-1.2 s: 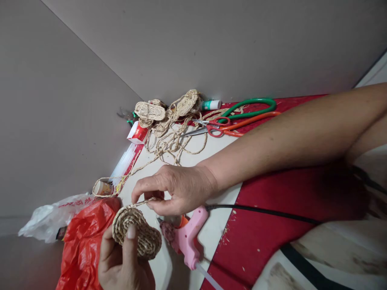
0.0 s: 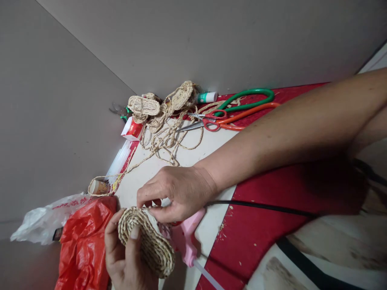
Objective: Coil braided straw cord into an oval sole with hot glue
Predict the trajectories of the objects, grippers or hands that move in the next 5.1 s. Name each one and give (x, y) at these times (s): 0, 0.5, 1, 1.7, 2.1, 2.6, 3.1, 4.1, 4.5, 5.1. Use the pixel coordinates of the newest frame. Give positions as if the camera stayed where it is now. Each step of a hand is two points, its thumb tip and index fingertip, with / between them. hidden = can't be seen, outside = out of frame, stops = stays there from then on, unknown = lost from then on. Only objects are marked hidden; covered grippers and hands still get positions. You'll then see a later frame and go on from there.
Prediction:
oval woven straw sole in progress: (146, 241) (145, 239) (146, 235) (147, 234) (146, 232) (145, 227) (151, 227) (144, 216) (139, 216) (144, 215)
braided straw cord: (150, 208) (150, 209) (152, 211) (154, 217) (159, 218) (153, 205) (152, 210) (149, 198) (149, 199) (155, 201)
left hand: (132, 222)/(119, 213) (128, 223)/(116, 214) (131, 221)/(117, 214) (134, 223)/(116, 219) (134, 225)/(117, 220) (135, 221)/(117, 218) (123, 219)/(124, 216) (124, 218)/(127, 202) (134, 212)/(125, 202) (138, 212)/(129, 203)
right hand: (152, 211)/(145, 214) (154, 210)/(136, 213) (158, 213)/(134, 212) (157, 222)/(156, 221) (159, 231)/(158, 226) (159, 229)/(152, 219) (158, 226)/(151, 225) (148, 214)/(142, 210) (154, 203)/(138, 198) (156, 205)/(145, 213)

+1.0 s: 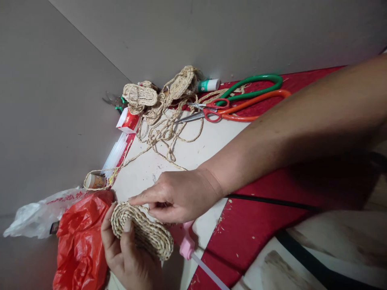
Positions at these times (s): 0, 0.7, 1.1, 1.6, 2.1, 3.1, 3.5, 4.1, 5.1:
oval woven straw sole in progress: (142, 230) (143, 230) (142, 228) (141, 223) (147, 223) (140, 211) (135, 211) (140, 211) (119, 228)
braided straw cord: (148, 209) (150, 214) (156, 215) (149, 202) (147, 207) (145, 195) (144, 196) (151, 197) (168, 273)
left hand: (127, 217)/(112, 210) (129, 220)/(110, 216) (129, 221)/(111, 216) (131, 217)/(111, 215) (118, 215)/(119, 212) (120, 214)/(123, 198) (130, 208)/(121, 197) (134, 207)/(124, 199) (122, 243)/(113, 223)
right hand: (154, 209)/(129, 208) (153, 218)/(153, 217) (156, 227)/(155, 222) (156, 225)/(149, 215) (155, 221)/(148, 220) (144, 210)/(138, 206) (150, 198)/(133, 194) (152, 201)/(142, 209) (141, 241)/(123, 214)

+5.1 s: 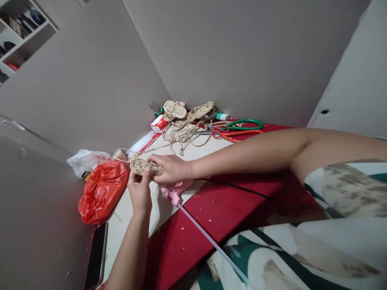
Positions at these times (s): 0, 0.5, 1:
oval woven straw sole in progress: (145, 167) (139, 193) (134, 200)
left hand: (148, 169)/(143, 164) (142, 192)/(140, 186) (135, 198)/(135, 191)
right hand: (153, 179)/(147, 164) (152, 202)/(140, 183) (192, 197)/(183, 196)

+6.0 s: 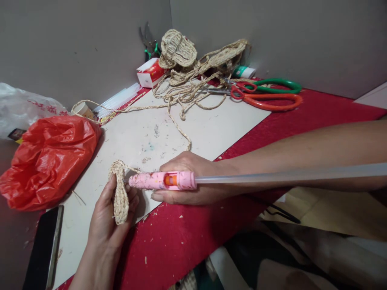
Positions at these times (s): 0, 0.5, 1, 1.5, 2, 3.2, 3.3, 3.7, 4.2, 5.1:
oval woven straw sole in progress: (120, 193) (120, 193) (107, 190) (39, 209) (42, 217) (92, 195) (89, 194) (92, 189) (93, 188) (110, 184)
pink hot glue gun: (163, 180) (164, 185) (170, 195) (148, 195) (181, 197) stops
braided straw cord: (181, 132) (181, 132) (166, 159) (92, 185) hidden hidden hidden hidden hidden hidden
left hand: (117, 180)/(123, 175) (117, 181)/(121, 177) (103, 177)/(105, 177) (37, 199)/(25, 197) (33, 206)/(29, 185) (94, 184)/(77, 181) (90, 184)/(78, 179) (93, 183)/(83, 175) (97, 181)/(86, 174) (107, 176)/(97, 171)
right hand: (155, 200)/(174, 194) (156, 204)/(180, 193) (164, 212)/(180, 196) (165, 206)/(156, 184) (119, 182)/(71, 168) (134, 180)/(118, 183) (134, 182)/(118, 183) (136, 183)/(127, 173) (133, 181)/(134, 169) (135, 173)/(153, 183)

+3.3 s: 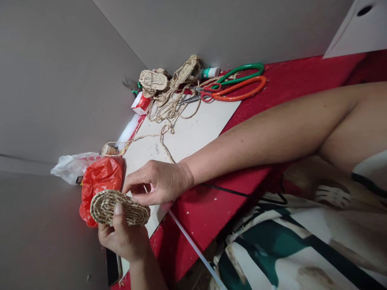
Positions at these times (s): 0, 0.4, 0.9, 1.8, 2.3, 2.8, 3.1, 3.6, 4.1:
oval woven straw sole in progress: (120, 209) (121, 206) (120, 206) (127, 202) (130, 203) (132, 203) (132, 204) (135, 204) (137, 203)
braided straw cord: (132, 194) (137, 195) (155, 200) (157, 196) (158, 198) (164, 197) (164, 198) (166, 198) (168, 200)
left hand: (118, 204)/(113, 202) (119, 203)/(115, 199) (120, 201)/(116, 199) (125, 197)/(121, 195) (124, 193)/(122, 194) (124, 194)/(126, 191) (123, 194)/(126, 193) (126, 192)/(128, 193) (125, 193)/(128, 189)
right hand: (135, 198)/(128, 201) (139, 198)/(130, 195) (137, 197)/(133, 192) (136, 193)/(147, 196) (137, 197)/(140, 199) (134, 193)/(136, 194) (135, 192)/(139, 194) (138, 194)/(142, 198) (133, 185)/(136, 187)

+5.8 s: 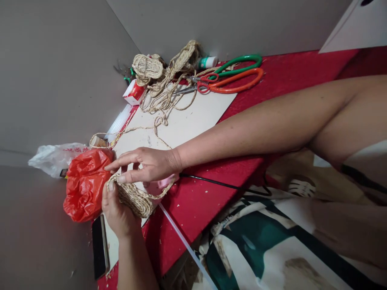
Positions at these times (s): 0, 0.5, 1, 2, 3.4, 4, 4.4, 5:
oval woven straw sole in progress: (132, 197) (119, 196) (112, 183) (106, 183) (118, 188) (116, 186) (110, 177) (118, 173)
braided straw cord: (160, 195) (149, 192) (139, 186) (124, 180) (151, 187) (146, 187) (144, 181) (147, 184)
left hand: (112, 184)/(116, 178) (101, 189)/(107, 181) (104, 185)/(110, 176) (112, 183)/(112, 182) (116, 186)/(121, 179) (105, 185)/(115, 176) (100, 190)/(107, 182) (116, 185)/(116, 182)
right hand: (120, 181)/(107, 175) (123, 191)/(105, 172) (131, 191)/(137, 193) (126, 179)/(119, 182) (121, 188)/(130, 182) (121, 188)/(129, 182) (118, 179)/(127, 176) (120, 180)/(135, 176)

